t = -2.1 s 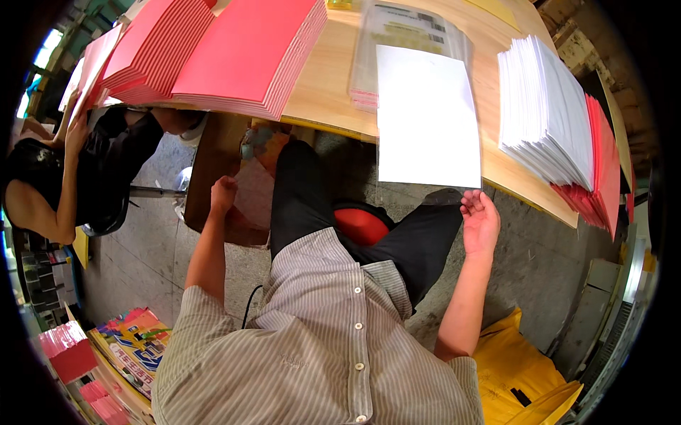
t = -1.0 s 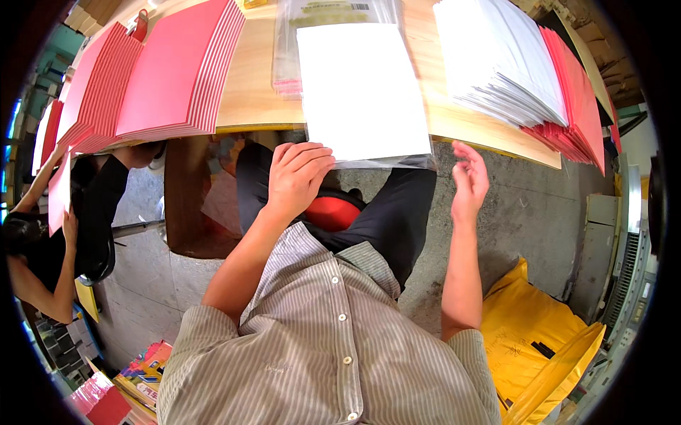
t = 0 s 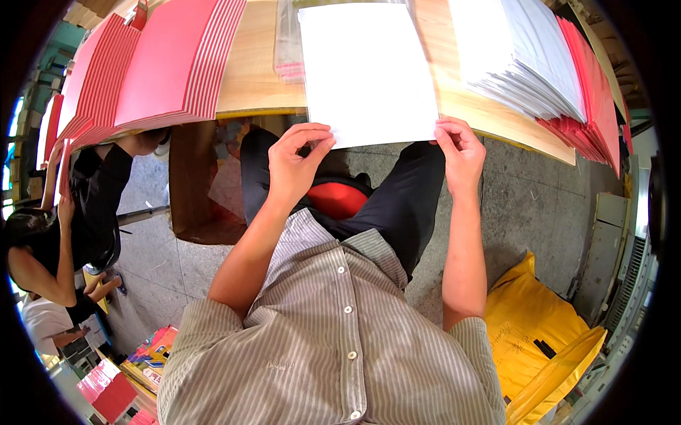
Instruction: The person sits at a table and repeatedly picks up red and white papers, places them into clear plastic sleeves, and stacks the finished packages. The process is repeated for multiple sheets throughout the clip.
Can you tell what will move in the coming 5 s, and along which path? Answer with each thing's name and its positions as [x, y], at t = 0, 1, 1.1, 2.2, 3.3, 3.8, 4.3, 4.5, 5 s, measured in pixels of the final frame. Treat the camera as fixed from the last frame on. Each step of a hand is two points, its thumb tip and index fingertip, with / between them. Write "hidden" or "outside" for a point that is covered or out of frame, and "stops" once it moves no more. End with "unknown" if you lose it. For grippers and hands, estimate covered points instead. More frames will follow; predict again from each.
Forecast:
white paper in clear sleeve: [368, 74] [367, 74] [367, 74] [369, 66] [536, 34] [526, 30] stops
clear printed plastic sleeve: outside outside outside outside outside [340, 21] [344, 25] [341, 25] [338, 27]
left hand: [329, 142]/[328, 136] [327, 128]/[335, 121] [325, 127]/[335, 121] [324, 129]/[327, 118] [319, 119]/[317, 94] [314, 107]/[315, 100] [310, 110]/[314, 102] [301, 115]/[305, 106] [175, 115]/[171, 85]
right hand: [437, 130]/[438, 128] [431, 132]/[446, 122] [413, 140]/[428, 124] [403, 117]/[398, 117] [577, 103]/[567, 112] [417, 114]/[420, 102] [399, 116]/[400, 100] [400, 112]/[400, 101] [404, 111]/[404, 92]

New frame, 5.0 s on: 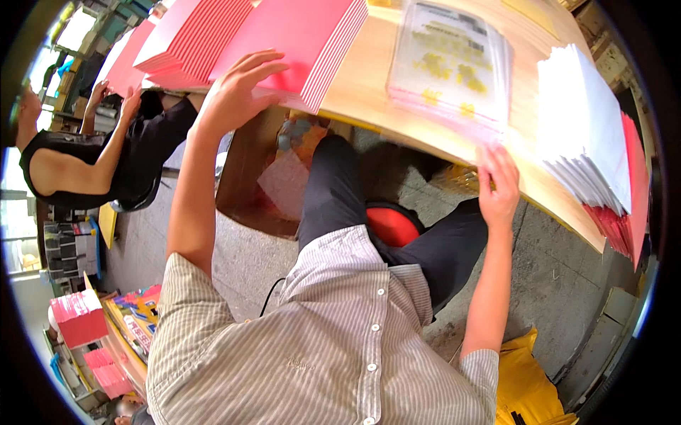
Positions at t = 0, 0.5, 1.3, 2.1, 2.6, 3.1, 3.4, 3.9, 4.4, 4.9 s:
red paper sheets: [287, 36] [282, 47] [280, 46] [290, 29] [289, 26] [278, 27] [282, 32] [285, 30] [298, 20] outside
left hand: [280, 93]/[288, 64] [276, 85]/[287, 68] [269, 73]/[273, 62] [277, 89]/[283, 74] [278, 92]/[287, 75] [277, 79]/[284, 69] [281, 82]/[286, 69] [280, 78]/[284, 55] [276, 63]/[275, 47] [212, 9]/[205, 7]
right hand: [483, 166]/[489, 150] [470, 222]/[477, 210] [465, 215]/[469, 209] [465, 216]/[469, 211] [465, 215]/[468, 211] [466, 215]/[469, 210] [466, 215]/[469, 210] [465, 215]/[468, 211] [465, 215]/[468, 211] [470, 217]/[472, 209]

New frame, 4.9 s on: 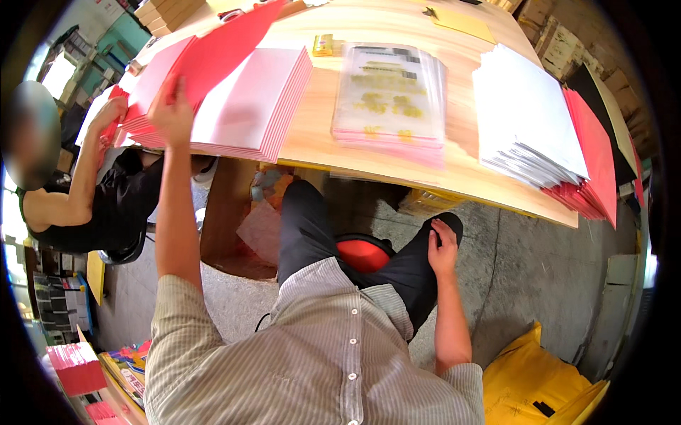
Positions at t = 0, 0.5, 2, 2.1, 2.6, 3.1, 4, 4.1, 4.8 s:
red paper sheets: [221, 51] [385, 97] [396, 139] [398, 138] [378, 190] [366, 157] [399, 167] [397, 196] [418, 262]
left hand: [181, 79]/[175, 76] [302, 69]/[301, 63] [347, 133]/[345, 118] [349, 134]/[347, 119] [320, 175]/[324, 135] [313, 135]/[310, 114] [335, 150]/[341, 120] [336, 168]/[344, 139] [349, 166]/[350, 156]
right hand: [433, 231]/[433, 223] [447, 145]/[472, 111] [439, 164]/[444, 146] [439, 167]/[444, 148] [432, 230]/[429, 207] [432, 221]/[431, 214] [451, 213]/[448, 192] [449, 238]/[447, 218] [464, 315]/[465, 296]

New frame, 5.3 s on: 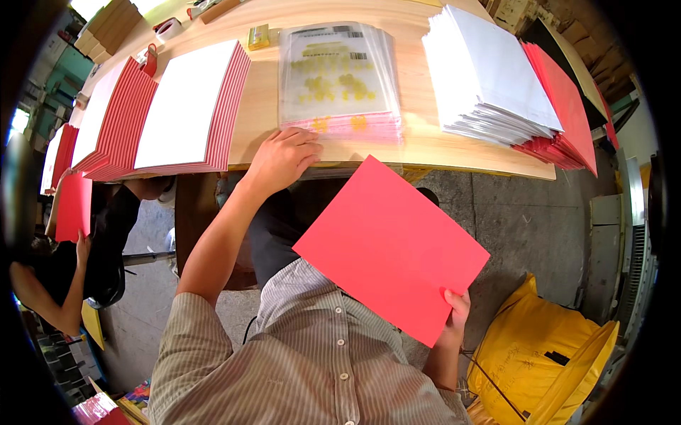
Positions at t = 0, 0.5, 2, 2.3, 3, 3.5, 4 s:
red paper sheets: [390, 249] [386, 250] [381, 254] [382, 252] [374, 246] [398, 226] [402, 221]
left hand: [314, 162]/[316, 149] [313, 159]/[317, 152] [317, 164]/[315, 153] [314, 158]/[314, 154] [320, 155]/[318, 153] [320, 166]/[324, 162] [319, 171]/[327, 164]
right hand: [448, 292]/[445, 274] [445, 288]/[440, 272] [442, 290]/[438, 274] [441, 288]/[438, 274] [435, 281]/[431, 266] [445, 274]/[443, 256] [436, 272]/[435, 254]

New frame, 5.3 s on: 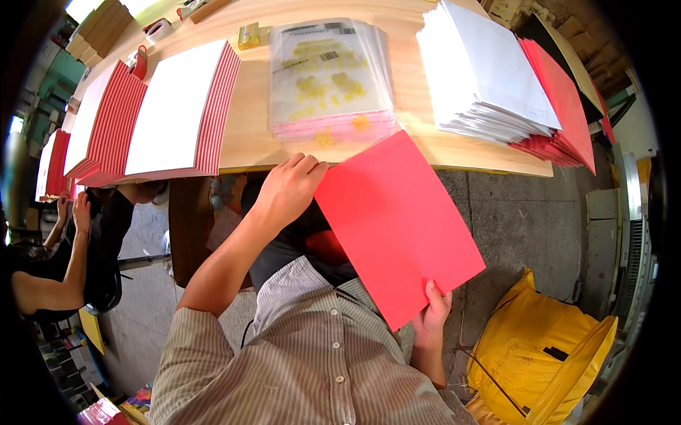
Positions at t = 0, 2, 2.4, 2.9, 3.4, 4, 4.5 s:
red paper sheets: [399, 227] [396, 222] [385, 222] [377, 224] [377, 205] [363, 182] [365, 159]
clear printed plastic sleeve: [330, 91] [327, 91] [327, 89] [329, 92] [336, 124] [343, 128] [361, 143]
left hand: [311, 178]/[322, 165] [311, 188]/[320, 180] [319, 192]/[320, 180] [351, 185]/[355, 179] [363, 221]/[369, 214] [348, 212]/[356, 202] [353, 225]/[359, 220]
right hand: [430, 283]/[431, 266] [428, 277]/[426, 259] [419, 279]/[415, 261] [408, 283]/[406, 263] [401, 262]/[399, 241] [388, 240]/[381, 230] [383, 229]/[378, 217]

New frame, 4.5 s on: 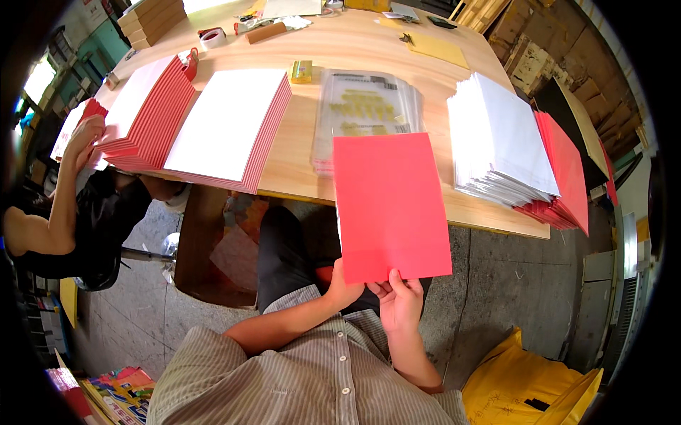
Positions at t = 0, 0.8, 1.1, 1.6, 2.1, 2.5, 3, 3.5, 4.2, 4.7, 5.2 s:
red paper sheets: [390, 206] [388, 202] [395, 192] [381, 168] [379, 173] [377, 167] [375, 164] [379, 162] [382, 165] [384, 165] [378, 169]
clear printed plastic sleeve: [387, 191] [385, 192] [395, 193] [381, 166] [379, 173] [377, 167] [375, 165] [379, 164] [382, 165] [384, 165] [378, 169]
left hand: [369, 263]/[375, 259] [374, 258]/[377, 246] [377, 261]/[381, 255] [364, 232]/[373, 236] [363, 275]/[365, 283] [419, 244]/[421, 236] [423, 241]/[425, 235] [430, 239]/[432, 233] [285, 271]/[286, 268] [209, 253]/[209, 251] [193, 235]/[188, 220]
right hand: [397, 268]/[393, 258] [398, 258]/[397, 247] [400, 247]/[401, 236] [388, 219]/[385, 211] [428, 239]/[422, 235] [433, 236]/[424, 230] [442, 229]/[432, 228] [440, 227]/[434, 225] [440, 227]/[435, 228] [445, 226]/[439, 228] [436, 229]/[430, 229]

